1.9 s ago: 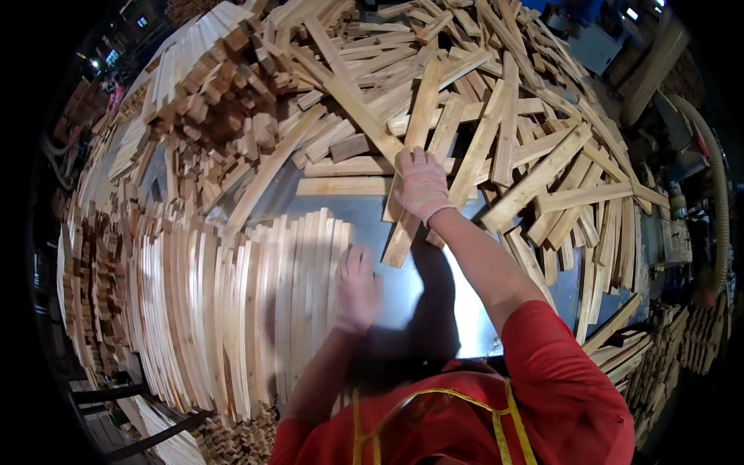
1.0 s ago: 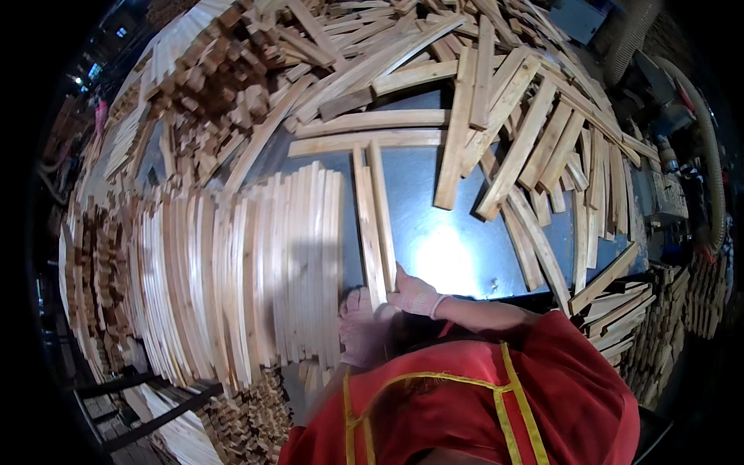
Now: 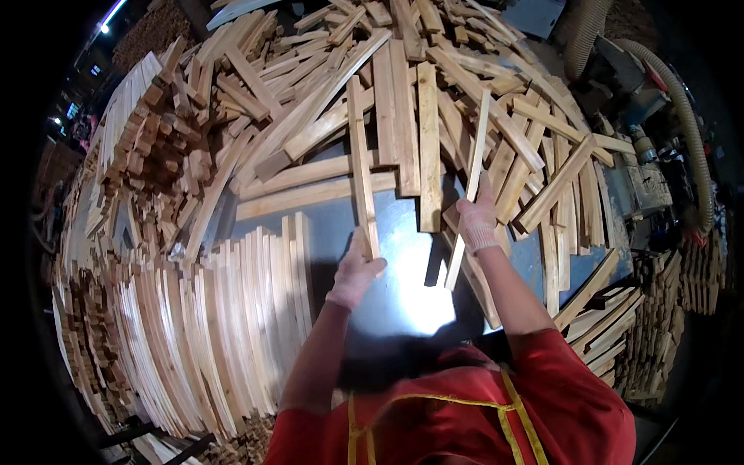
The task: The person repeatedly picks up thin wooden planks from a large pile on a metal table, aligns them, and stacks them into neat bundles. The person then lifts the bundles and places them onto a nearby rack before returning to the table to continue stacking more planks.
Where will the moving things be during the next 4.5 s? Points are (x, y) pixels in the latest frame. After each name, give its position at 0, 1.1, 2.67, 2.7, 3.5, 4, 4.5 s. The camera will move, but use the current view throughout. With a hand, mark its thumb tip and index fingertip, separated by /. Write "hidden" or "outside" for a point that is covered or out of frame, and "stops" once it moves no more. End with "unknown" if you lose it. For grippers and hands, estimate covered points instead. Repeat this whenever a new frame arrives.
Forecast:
wooden plank: (363, 169) (324, 288) hidden hidden hidden hidden hidden
wooden plank: (470, 189) (338, 295) hidden hidden hidden hidden hidden
wooden plank: hidden (461, 280) (354, 275) (354, 274) hidden hidden hidden
wooden plank: (429, 145) (429, 145) (439, 147) (441, 146) (347, 326) hidden hidden
wooden plank: hidden hidden (461, 282) (461, 282) (461, 282) (418, 288) (358, 319)
wooden plank: hidden hidden (526, 213) (526, 213) (526, 213) (495, 247) (459, 272)
left hand: (383, 266)/(363, 236) (357, 353)/(358, 331) (384, 327)/(346, 302) (384, 325)/(346, 300) (363, 339)/(344, 318) (409, 338)/(381, 305) (363, 342)/(344, 319)
right hand: (459, 204)/(479, 175) (464, 305)/(476, 278) (400, 233)/(414, 199) (404, 226)/(419, 194) (384, 336)/(386, 319) (485, 274)/(502, 244) (459, 309)/(475, 271)

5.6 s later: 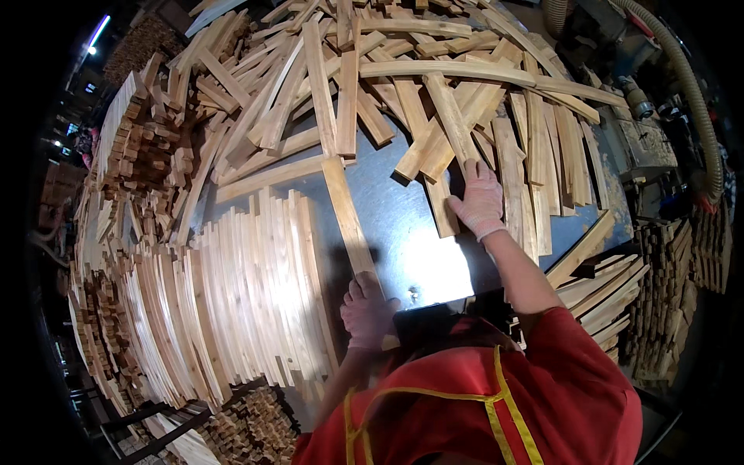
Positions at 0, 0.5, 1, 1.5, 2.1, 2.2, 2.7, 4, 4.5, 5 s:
wooden plank: (353, 238) (339, 259) (328, 264) hidden hidden hidden hidden hidden hidden hidden
wooden plank: (457, 134) (346, 271) (321, 279) hidden hidden hidden hidden hidden hidden hidden
wooden plank: (448, 71) (448, 71) (357, 112) (370, 232) (341, 277) (341, 277) hidden hidden hidden hidden
wooden plank: hidden (474, 163) (474, 163) (474, 163) (474, 163) (470, 179) (418, 240) (344, 286) hidden hidden
wooden plank: hidden hidden hidden hidden (524, 140) (524, 140) (524, 140) (487, 189) (373, 273) hidden
left hand: (387, 304)/(357, 272) (362, 324)/(338, 300) (351, 326)/(336, 302) (345, 327)/(327, 304) (220, 339)/(200, 327) (219, 339)/(195, 326) (398, 311)/(389, 286) (367, 315)/(353, 288) (373, 294)/(354, 280) (359, 290)/(343, 264)
right hand: (454, 199)/(467, 169) (363, 295)/(364, 266) (417, 152)/(422, 118) (399, 292)/(398, 272) (411, 242)/(423, 210) (446, 211)/(464, 191) (421, 282)/(416, 264) (463, 214)/(483, 190) (383, 333)/(381, 312) (561, 253)/(577, 245)

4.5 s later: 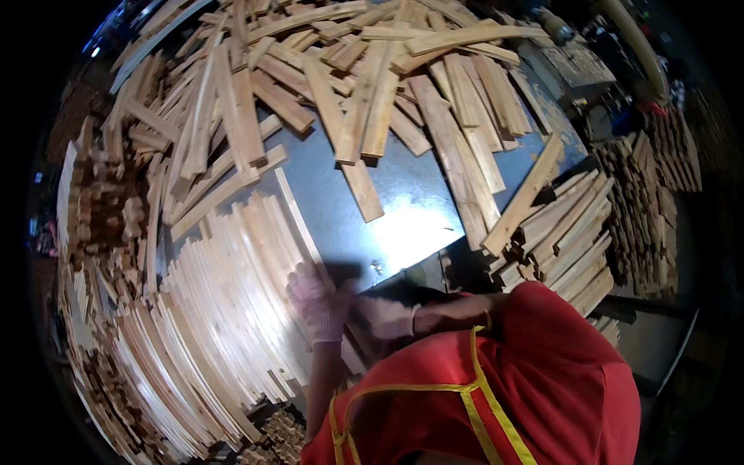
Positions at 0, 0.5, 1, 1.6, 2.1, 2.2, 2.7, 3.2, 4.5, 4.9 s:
wooden plank: (523, 195) (524, 190) (331, 264) (304, 245) hidden hidden hidden hidden hidden hidden
wooden plank: (477, 37) (477, 37) (477, 37) (405, 96) (296, 224) (295, 223) (292, 290) hidden hidden hidden
wooden plank: (339, 137) (339, 137) (339, 137) (339, 137) (339, 137) (339, 137) (407, 130) (354, 264) hidden hidden
bundle of aligned planks: hidden hidden hidden hidden hidden hidden (291, 292) (291, 292) (314, 257) (298, 286)
left hand: (336, 281)/(313, 272) (325, 283)/(300, 262) (336, 283)/(310, 266) (344, 296)/(319, 271) (352, 290)/(325, 267) (348, 287)/(325, 264) (349, 301)/(321, 286) (332, 374)/(333, 369) (281, 288)/(244, 269) (287, 335)/(273, 318)
right hand: (361, 318)/(353, 299) (514, 185)/(528, 173) (348, 288)/(346, 263) (402, 122)/(418, 96) (326, 223)/(318, 209) (311, 165)/(308, 145) (404, 135)/(394, 110) (356, 256)/(351, 222) (335, 235)/(323, 188) (362, 252)/(348, 230)

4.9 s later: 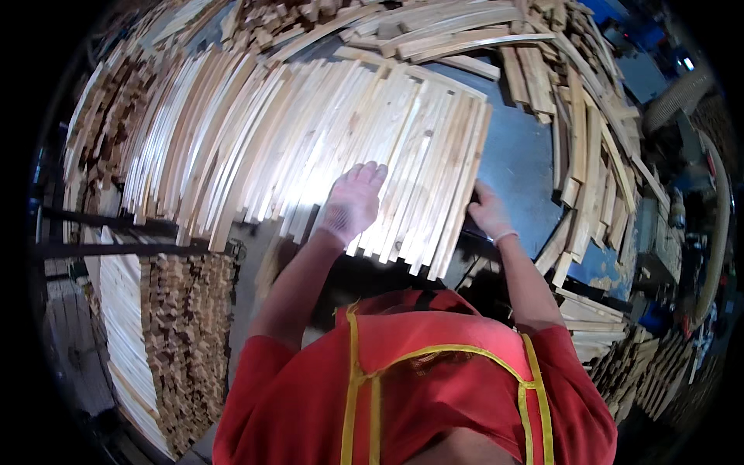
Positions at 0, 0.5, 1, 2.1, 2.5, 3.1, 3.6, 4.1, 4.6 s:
bundle of aligned planks: (418, 174) (378, 173) (420, 171) (149, 337) (133, 347) (136, 331) (123, 286) (123, 286) hidden
left hand: (372, 193)/(380, 170) (276, 219)/(291, 221) (352, 195)/(341, 178) (183, 435)/(153, 419) (159, 419)/(142, 414) (128, 373)/(124, 376) (136, 349)/(128, 335) (239, 314)/(235, 295) (314, 171)/(312, 163)
right hand: (474, 206)/(477, 184) (470, 186)/(480, 172) (497, 172)/(503, 170) (192, 315)/(193, 281) (136, 309)/(136, 289) (130, 302)/(133, 281) (173, 342)/(177, 319) (294, 332)/(310, 312) (447, 187)/(475, 184)

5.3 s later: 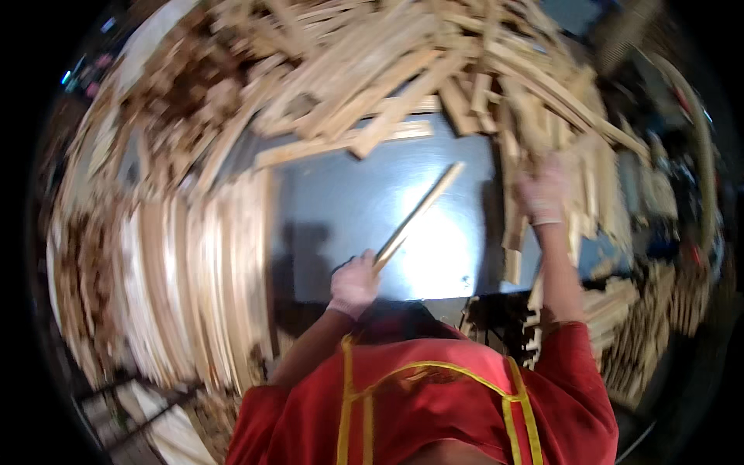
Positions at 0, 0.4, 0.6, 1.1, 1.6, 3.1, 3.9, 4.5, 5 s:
wooden plank: (413, 221) (273, 242) (262, 255) (262, 255) hidden hidden hidden hidden hidden
wooden plank: (535, 145) (476, 186) (404, 208) (339, 231) (271, 250) hidden hidden hidden hidden
wooden plank: hidden (442, 108) (442, 108) (442, 108) (476, 104) (492, 109) (431, 120) hidden hidden
wooden plank: hidden hidden hidden hidden hidden (564, 134) (564, 134) (497, 194) (417, 205)
wooden plank: hidden hidden hidden hidden hidden hidden (599, 116) (599, 116) (460, 85)
left hand: (380, 275)/(370, 256) (285, 311)/(265, 290) (243, 323)/(217, 306) (345, 317)/(347, 310) (384, 286)/(381, 270) (338, 274)/(322, 250) (337, 268)/(322, 247) (284, 254)/(271, 232) (396, 243)/(366, 204)
right hand: (525, 180)/(544, 165) (480, 207)/(491, 176) (396, 199)/(396, 189) (345, 269)/(339, 259) (481, 123)/(490, 99) (473, 120)/(465, 121) (407, 149)/(412, 124) (492, 189)/(511, 178) (464, 120)/(472, 104)

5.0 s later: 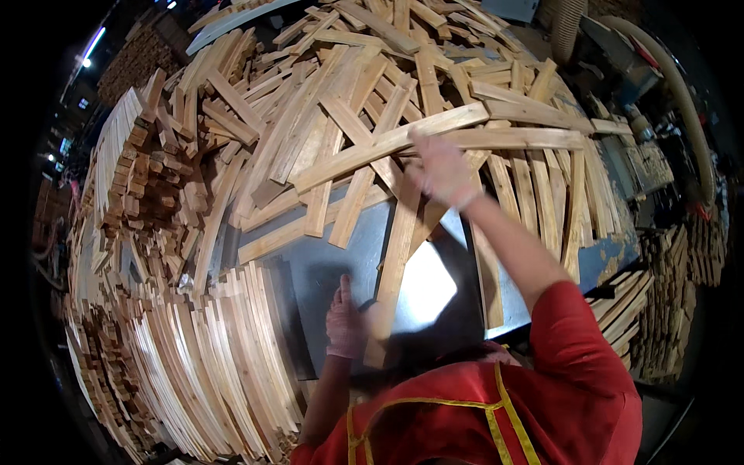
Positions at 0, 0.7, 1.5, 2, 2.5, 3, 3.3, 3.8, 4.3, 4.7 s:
wooden plank: (393, 267) (301, 305) hidden hidden hidden hidden hidden hidden hidden hidden
wooden plank: (392, 144) (328, 287) (285, 345) hidden hidden hidden hidden hidden hidden hidden
wooden plank: (511, 139) (511, 139) (448, 234) (290, 327) hidden hidden hidden hidden hidden hidden
wooden plank: hidden (394, 266) (394, 266) (417, 219) (353, 368) (282, 356) hidden hidden hidden hidden
wooden plank: hidden (472, 265) (472, 265) (472, 265) (472, 265) (489, 333) (495, 299) (325, 324) (308, 336) hidden
wooden plank: hidden hidden hidden (376, 217) (376, 217) (376, 217) (376, 217) (368, 205) (321, 301) (317, 335)
left hand: (382, 310)/(344, 280) (330, 353)/(316, 335) (374, 307)/(346, 279) (315, 340)/(296, 324) (361, 333)/(364, 320) (319, 363)/(299, 346) (362, 335)/(350, 311) (340, 331)/(315, 312) (356, 326)/(319, 302) (335, 351)/(313, 331)
right hand: (411, 174)/(415, 153) (368, 323)/(369, 289) (441, 240)/(461, 205) (421, 189)/(434, 180) (372, 285)/(362, 273) (494, 271)/(521, 252) (499, 263)/(528, 240) (387, 236)/(403, 191) (352, 367)/(357, 332) (453, 221)/(465, 182)

